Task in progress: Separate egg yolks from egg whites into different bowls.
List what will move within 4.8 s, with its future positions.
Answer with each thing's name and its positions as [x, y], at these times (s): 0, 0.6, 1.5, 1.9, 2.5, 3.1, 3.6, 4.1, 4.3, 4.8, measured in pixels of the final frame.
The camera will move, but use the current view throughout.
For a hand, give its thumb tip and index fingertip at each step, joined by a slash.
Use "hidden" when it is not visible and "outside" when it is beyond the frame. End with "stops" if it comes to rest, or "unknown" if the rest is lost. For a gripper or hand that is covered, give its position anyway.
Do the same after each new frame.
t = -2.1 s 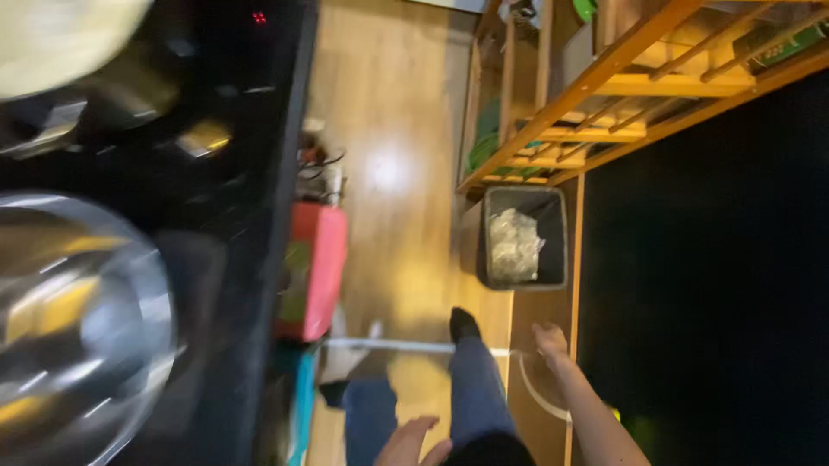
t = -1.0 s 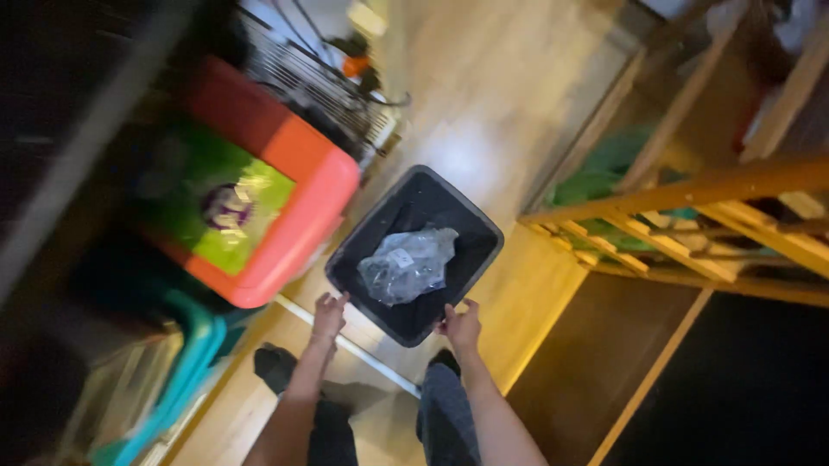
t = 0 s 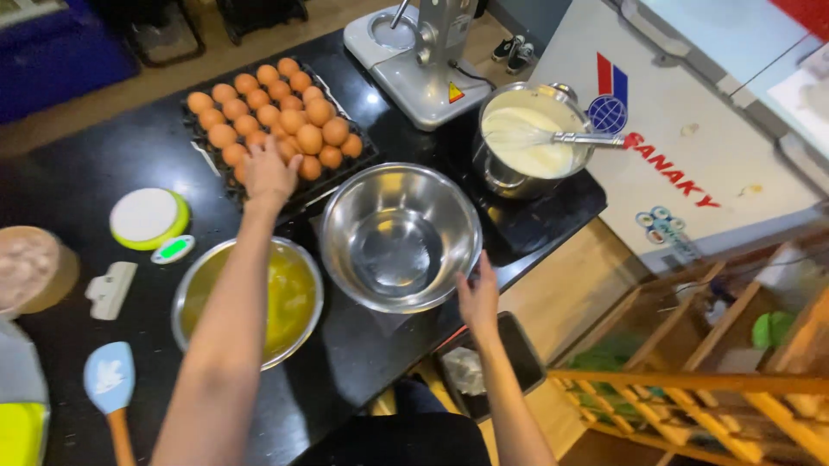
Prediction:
small steel bowl of egg whites: [249, 304] [249, 304] [216, 320] [219, 323] stops
large steel mixing bowl: [400, 238] [349, 234] [349, 234] [349, 234] [358, 235] [354, 240] [386, 234] stops
brown egg: [277, 153] [447, 307] [482, 283] [486, 278] [485, 280] [493, 284] [235, 336] [206, 335] [215, 332] [219, 330]
left hand: [300, 159]/[269, 137] [445, 323]/[437, 293] [294, 345]/[287, 329] [308, 339]/[287, 322] [375, 333]/[380, 318] [386, 350]/[360, 308] [227, 365]/[225, 320] [209, 354]/[195, 321] [219, 349]/[201, 318] [219, 345]/[204, 317]
right hand: [460, 270]/[483, 247] [450, 313]/[434, 296] [472, 286]/[488, 273] [473, 281]/[496, 270] [472, 282]/[493, 273] [476, 289]/[498, 276] [252, 336]/[253, 310] [219, 346]/[220, 313] [232, 338]/[230, 310] [235, 337]/[233, 308]

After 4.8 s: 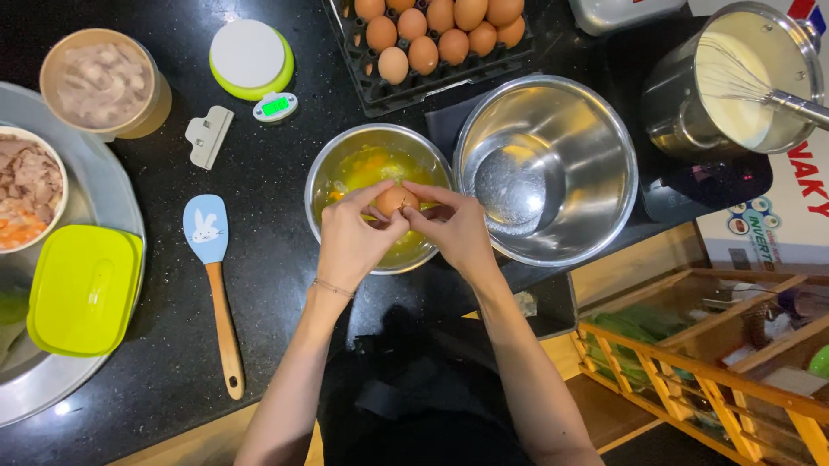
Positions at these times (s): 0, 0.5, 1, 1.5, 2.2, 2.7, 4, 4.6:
brown egg: [396, 201] [398, 195] [407, 189] [408, 182] [402, 180] [414, 193] [417, 174] [419, 172]
brown eggshell half: hidden hidden [370, 183] [334, 185] [383, 188] [373, 186] [335, 191] [345, 198]
left hand: [401, 215]/[391, 183] [388, 208]/[380, 176] [379, 204]/[363, 165] [344, 206]/[327, 167] [395, 215]/[369, 171] [384, 213]/[354, 166] [354, 215]/[327, 171] [360, 223]/[333, 179]
right hand: [407, 214]/[407, 185] [412, 210]/[411, 174] [411, 209]/[415, 173] [413, 203]/[421, 164] [411, 202]/[397, 171] [421, 209]/[419, 177] [420, 197]/[432, 153] [423, 198]/[439, 150]

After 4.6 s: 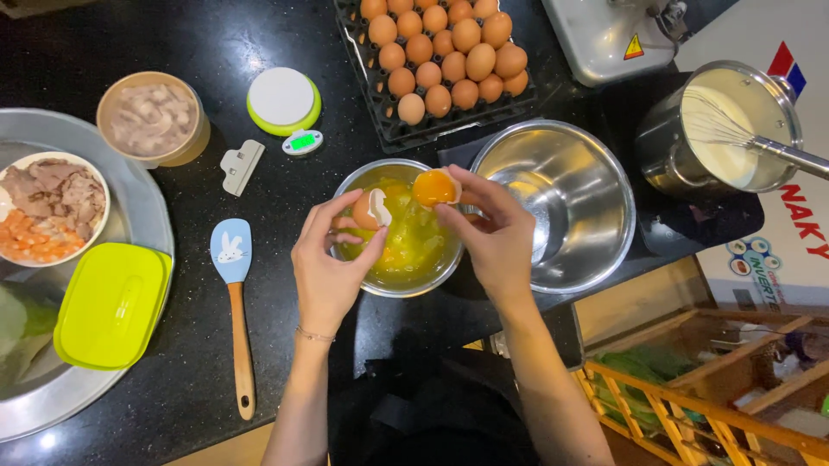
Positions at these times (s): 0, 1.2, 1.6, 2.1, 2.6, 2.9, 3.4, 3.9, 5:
brown egg: [437, 189] [423, 199] [428, 188] [442, 192] [454, 264] [466, 264] [473, 263] [480, 235] [474, 268]
brown eggshell half: [370, 210] [387, 209] [378, 208] [356, 206] [406, 239] [442, 246] [454, 249] [401, 232] [452, 248]
left hand: [383, 232]/[362, 192] [403, 235]/[381, 189] [392, 231]/[373, 189] [370, 231]/[350, 189] [407, 257]/[404, 223] [441, 262]/[444, 232] [453, 265]/[455, 237] [405, 250]/[404, 219] [451, 264]/[453, 236]
right hand: [440, 212]/[454, 170] [429, 218]/[438, 176] [432, 209]/[441, 167] [447, 210]/[457, 172] [454, 275]/[468, 255] [466, 274]/[480, 256] [472, 273]/[487, 257] [482, 248]/[498, 223] [473, 278]/[487, 260]

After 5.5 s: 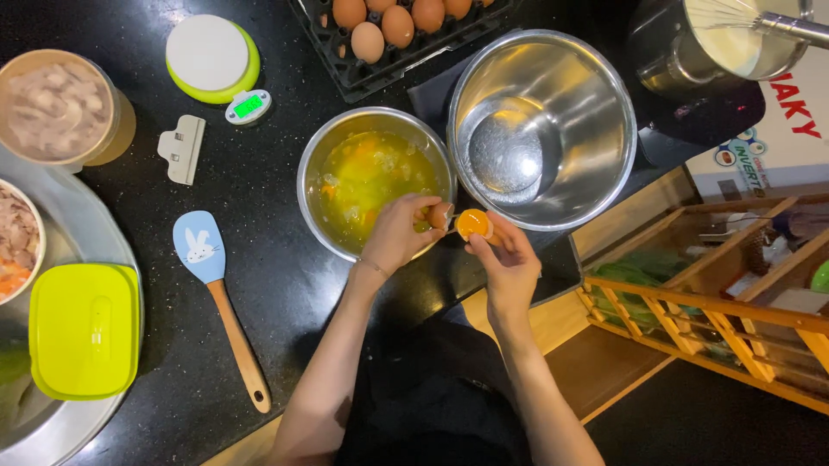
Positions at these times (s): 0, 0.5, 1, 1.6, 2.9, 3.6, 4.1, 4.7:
small steel bowl of egg whites: [377, 185] [377, 185] [377, 185] [377, 185] [377, 185] [377, 185] [368, 203] [377, 223]
brown egg: [473, 225] [485, 170] [542, 174] [603, 148] hidden hidden hidden hidden
brown eggshell half: [440, 215] [347, 198] [407, 189] [603, 144] hidden hidden hidden hidden
brown egg: outside outside outside outside outside [526, 282] [520, 277] [493, 268]
left hand: [443, 235]/[439, 203] [357, 217]/[346, 183] [416, 215]/[391, 175] [604, 175]/[586, 134] [458, 27]/outside [434, 255]/[419, 229] [403, 276]/[407, 264] [438, 298]/[428, 255]
right hand: [475, 239]/[489, 213] [493, 187]/[505, 143] [540, 177]/[546, 153] [606, 162]/[618, 134] [589, 155]/[582, 134] [515, 287]/[538, 277] [509, 277]/[534, 272] [503, 276]/[515, 255]

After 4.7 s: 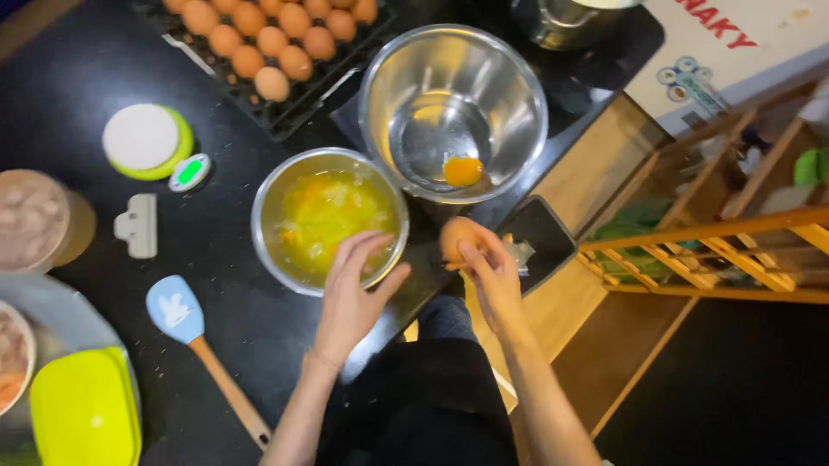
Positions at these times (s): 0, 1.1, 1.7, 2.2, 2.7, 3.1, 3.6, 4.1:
brown egg: [459, 239] [349, 216] [353, 215] [351, 211] [340, 204] [314, 203] [294, 203] [276, 199]
brown eggshell half: hidden hidden hidden hidden hidden [352, 204] [353, 194] [344, 183]
left hand: [406, 275]/[385, 238] [359, 231]/[342, 202] [358, 230]/[343, 203] [356, 226]/[338, 197] [330, 219]/[322, 191] [328, 220]/[303, 187] [312, 221]/[281, 190] [291, 218]/[257, 186]
right hand: [468, 243]/[476, 222] [363, 231]/[356, 197] [366, 229]/[362, 196] [366, 224]/[363, 191] [361, 221]/[355, 184] [359, 224]/[357, 187] [358, 214]/[361, 175] [352, 204]/[355, 161]

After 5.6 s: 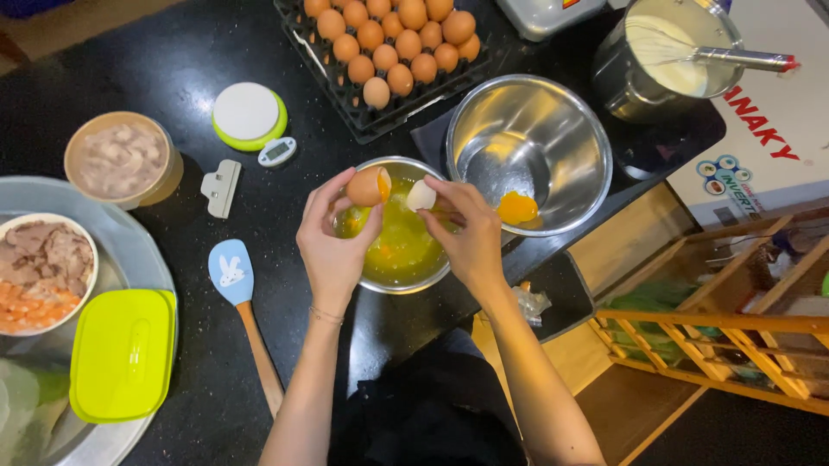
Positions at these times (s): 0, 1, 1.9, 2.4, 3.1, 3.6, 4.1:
brown egg: [368, 186] [360, 180] [379, 195] [386, 195] [368, 182] [379, 176] [334, 185]
brown eggshell half: [421, 195] [416, 183] [420, 190] [416, 193] [409, 187] [409, 185] [417, 165]
left hand: [379, 208]/[353, 171] [375, 204]/[347, 164] [390, 216]/[365, 182] [396, 217]/[373, 186] [379, 200]/[356, 166] [389, 199]/[367, 155] [346, 204]/[317, 167]
right hand: [423, 215]/[428, 177] [419, 203]/[430, 162] [425, 213]/[431, 170] [420, 212]/[413, 174] [414, 202]/[417, 165] [408, 205]/[411, 167] [421, 189]/[428, 144]

